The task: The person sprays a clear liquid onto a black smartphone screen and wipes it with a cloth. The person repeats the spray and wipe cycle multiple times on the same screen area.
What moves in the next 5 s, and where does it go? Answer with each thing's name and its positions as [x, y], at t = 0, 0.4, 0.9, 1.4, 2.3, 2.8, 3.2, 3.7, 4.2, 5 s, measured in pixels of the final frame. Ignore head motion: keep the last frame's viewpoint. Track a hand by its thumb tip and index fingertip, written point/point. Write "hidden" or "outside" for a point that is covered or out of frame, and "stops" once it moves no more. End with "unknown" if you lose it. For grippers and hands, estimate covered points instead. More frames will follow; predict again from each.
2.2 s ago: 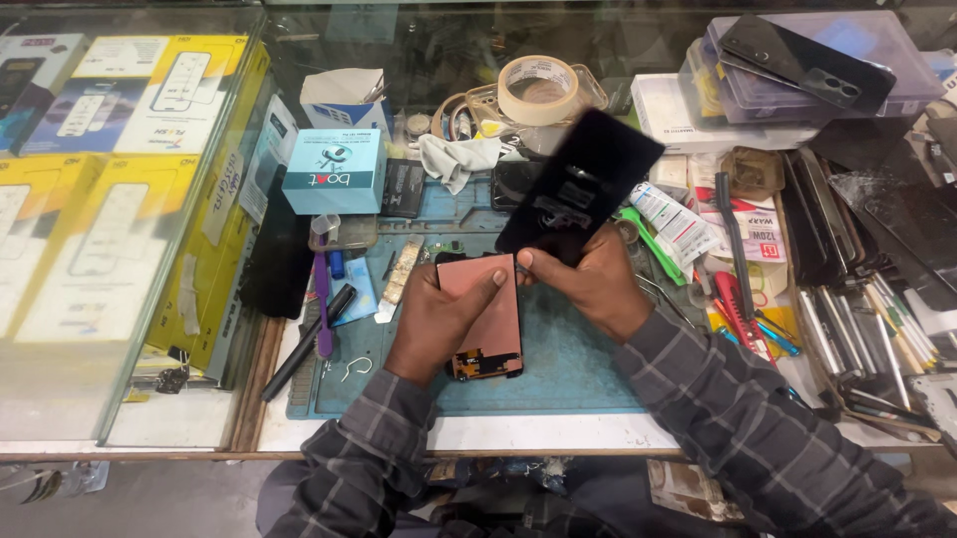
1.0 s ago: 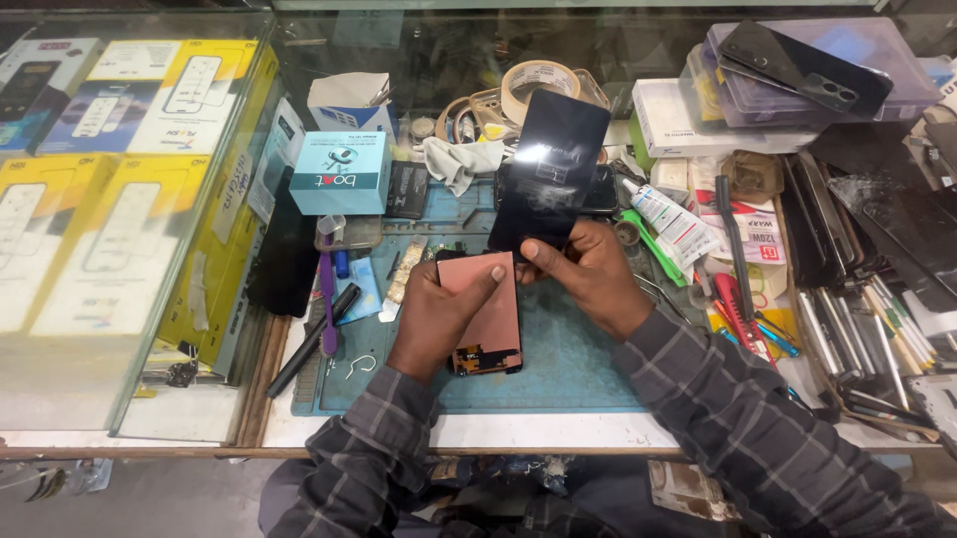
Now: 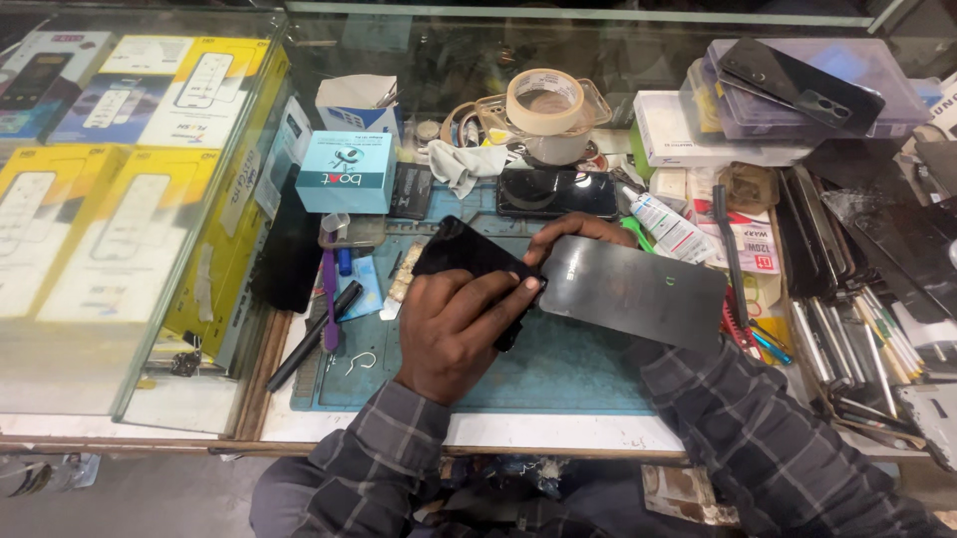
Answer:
phone screen with copper-pink backing: [476, 279] [472, 280] [481, 288] [491, 303] [459, 283] [456, 287] [460, 302] stops
thin black printed plastic sheet: [631, 293] [643, 297] [647, 318] [639, 321] [637, 233] [558, 218] [510, 203] [504, 211] [507, 209] [502, 215]
left hand: [500, 305]/[535, 282] [505, 318]/[537, 286] [513, 334]/[532, 282] [522, 329]/[526, 277] [484, 277]/[476, 264] [468, 267]/[473, 249] [471, 268]/[475, 263] stops
right hand: [568, 258]/[540, 241] [587, 274]/[559, 255] [562, 269]/[569, 261] [549, 276]/[560, 265] [557, 253]/[566, 241] [565, 250]/[564, 211] [561, 241]/[559, 217] [556, 247]/[556, 226] [558, 246]/[560, 227] [548, 255]/[542, 226]

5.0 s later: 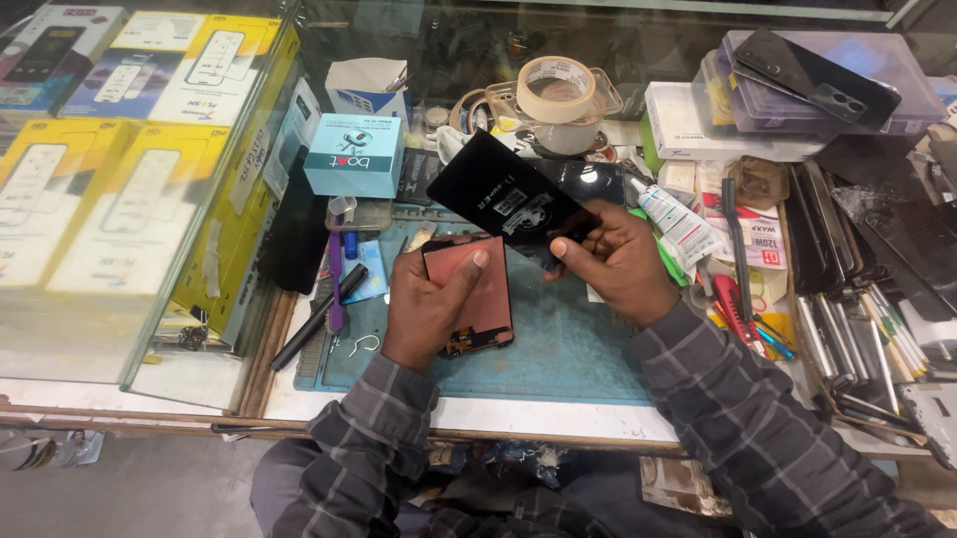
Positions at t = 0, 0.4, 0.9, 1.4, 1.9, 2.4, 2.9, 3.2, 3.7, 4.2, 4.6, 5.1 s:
phone screen with copper-pink backing: [468, 293] [479, 299] [487, 302] [488, 305] [492, 305] [493, 307] [488, 305] [485, 303] [492, 306] [495, 307] [494, 305] [483, 306]
thin black printed plastic sheet: [513, 202] [521, 205] [538, 208] [548, 234] [546, 243] [553, 250] [571, 234] [556, 232] [556, 249] [557, 252] [555, 236] [566, 229]
left hand: [482, 257]/[488, 253] [498, 265]/[500, 261] [508, 272]/[506, 264] [514, 277]/[511, 269] [519, 278]/[522, 268] [522, 281]/[525, 263] [513, 277]/[511, 274] [510, 278]/[509, 272] [518, 279]/[520, 269] [525, 283]/[531, 268] [521, 282]/[522, 277] [509, 275]/[512, 272]
right hand: [559, 243]/[553, 214] [556, 260]/[544, 227] [568, 250]/[562, 224] [552, 261]/[550, 243] [552, 257]/[550, 230] [549, 256]/[552, 248] [557, 268]/[554, 256] [552, 265]/[551, 254] [553, 263]/[551, 248] [557, 262]/[553, 250] [556, 267]/[551, 255] [540, 281]/[540, 268]

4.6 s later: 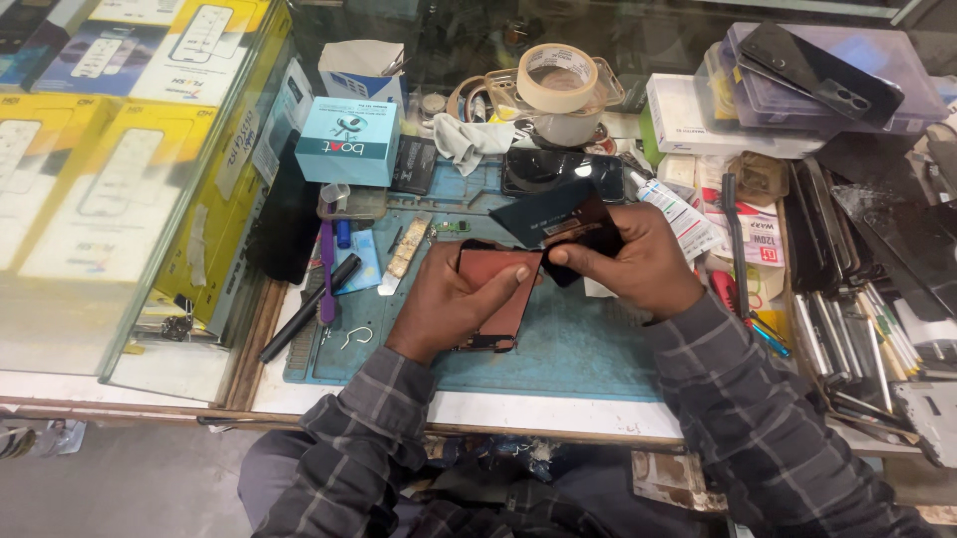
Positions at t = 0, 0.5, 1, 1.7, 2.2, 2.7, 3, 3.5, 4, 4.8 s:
thin black printed plastic sheet: [559, 226] [571, 219] [571, 227] [572, 237] [566, 249] [554, 212] [551, 221] [550, 241] [550, 210] [563, 225]
left hand: [524, 272]/[524, 267] [512, 265]/[514, 262] [517, 268]/[515, 261] [524, 275]/[527, 266] [526, 278]/[526, 267] [524, 272]/[523, 266] [526, 274]/[529, 268] [534, 279]/[539, 267] [527, 273]/[524, 269] [505, 259]/[492, 251]
right hand: [559, 258]/[555, 245] [542, 272]/[542, 258] [544, 262]/[546, 257] [553, 263]/[552, 247] [554, 265]/[555, 243] [559, 250]/[558, 242] [551, 252]/[553, 246] [555, 255]/[555, 243] [554, 249]/[553, 247] [531, 267]/[531, 260]

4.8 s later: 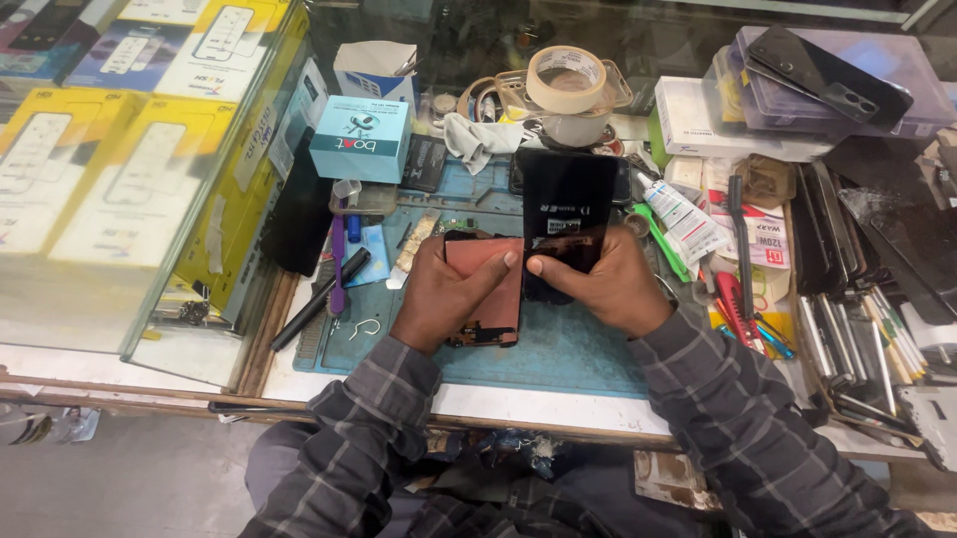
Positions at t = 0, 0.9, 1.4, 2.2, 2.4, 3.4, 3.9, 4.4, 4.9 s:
phone screen with copper-pink backing: [483, 288] [489, 289] [486, 287] [499, 290] [499, 288] [507, 288] [493, 268] stops
thin black printed plastic sheet: [567, 224] [570, 219] [566, 206] [555, 197] [555, 195] [556, 204] [562, 180] [552, 197] [558, 184]
left hand: [510, 257]/[497, 249] [522, 265]/[519, 259] [512, 258]/[501, 253] [531, 266]/[531, 262] [531, 264]/[530, 260] [535, 270]/[531, 265] [499, 243]/[503, 239] [505, 251]/[500, 241] [501, 242]/[499, 235]
right hand: [535, 265]/[535, 258] [543, 255]/[546, 250] [543, 248]/[546, 248] [562, 249]/[564, 232] [564, 243]/[562, 237] [565, 236]/[566, 230] [564, 234]/[562, 229] [556, 239]/[560, 238] [555, 233]/[552, 232]

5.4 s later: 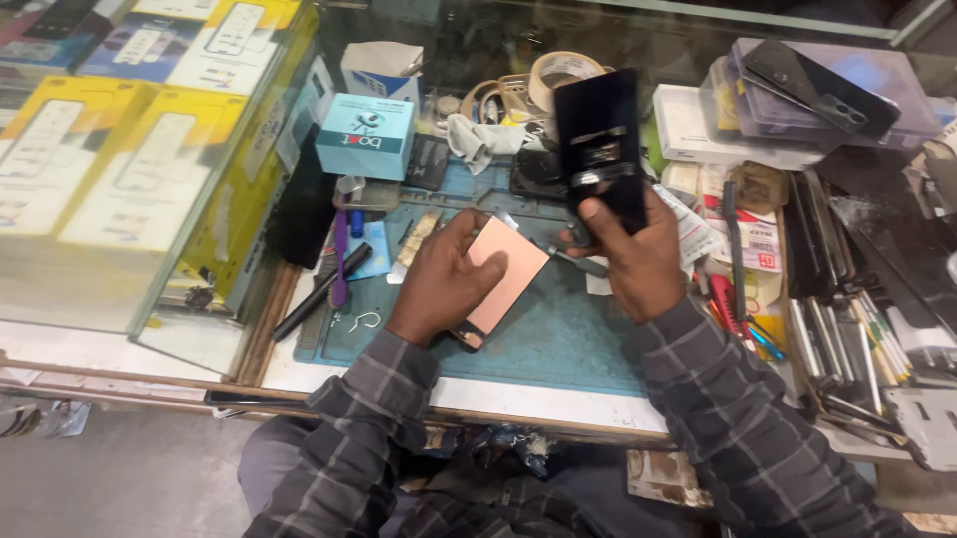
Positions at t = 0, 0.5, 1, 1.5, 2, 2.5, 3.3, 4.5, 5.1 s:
phone screen with copper-pink backing: [492, 279] [499, 295] [496, 294] [498, 297] [499, 297] [497, 297] [501, 299] [509, 287] [503, 276]
thin black printed plastic sheet: [601, 155] [539, 190] [536, 211] [531, 224] [543, 200] [551, 207] [545, 221] [540, 193] [509, 172]
clear spray bottle: hidden [952, 265] [952, 265] [952, 265] [952, 265] [952, 265] [952, 265] [952, 265] outside
left hand: [507, 251]/[499, 233] [523, 281]/[528, 256] [524, 280]/[528, 254] [527, 283]/[531, 252] [528, 283]/[529, 265] [525, 285]/[528, 267] [532, 288]/[546, 251] [525, 268]/[527, 239] [507, 255]/[519, 222]
right hand: [592, 204]/[592, 193] [554, 236]/[555, 223] [556, 242]/[563, 226] [559, 242]/[561, 226] [559, 246]/[561, 236] [563, 251]/[568, 250] [562, 251]/[561, 245] [668, 173]/[680, 148] outside

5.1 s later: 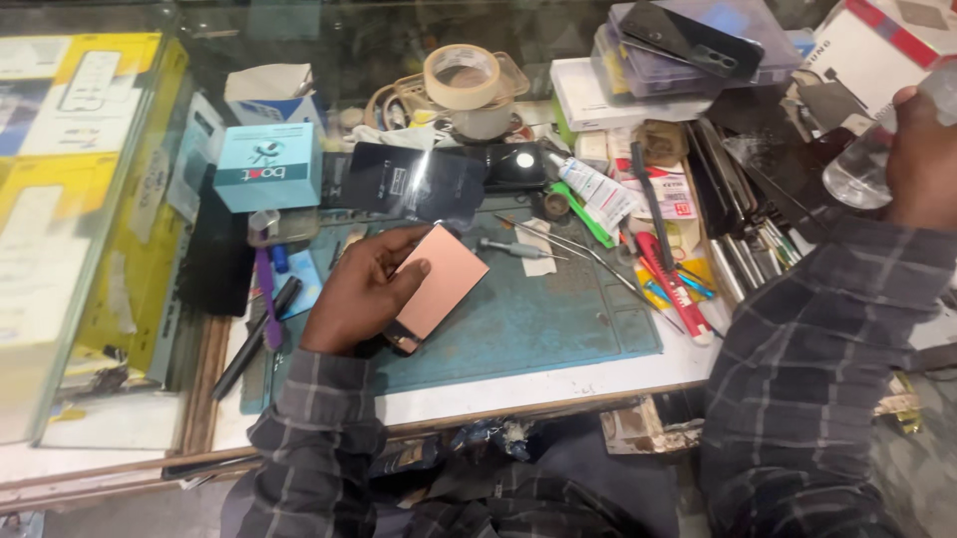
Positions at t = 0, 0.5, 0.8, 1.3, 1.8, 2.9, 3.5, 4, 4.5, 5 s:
phone screen with copper-pink backing: [431, 287] [426, 289] [420, 274] [427, 259] [431, 269] [429, 268] [436, 265] [445, 266] [437, 270] [431, 286]
thin black printed plastic sheet: [414, 182] [391, 183] [363, 181] [365, 156] [385, 163] [378, 161] [378, 164] [383, 170] [405, 168] [445, 187]
clear spray bottle: [888, 149] [627, 159] [514, 255] [514, 267] [509, 276] [506, 272] [539, 255] [945, 134] hidden hidden
left hand: [429, 265]/[436, 230] [420, 261]/[433, 230] [403, 258]/[412, 218] [407, 242]/[406, 214] [419, 255]/[418, 218] [415, 252]/[417, 217] [418, 251]/[415, 220] [427, 251]/[427, 226] [421, 251]/[427, 226] [423, 262]/[436, 248]
right hand: [891, 97]/[913, 104] [616, 169]/[688, 73] [506, 252]/[511, 138] [474, 276]/[478, 156] [457, 269]/[467, 169] [458, 279]/[453, 182] [496, 258]/[533, 123] [942, 98]/outside unknown

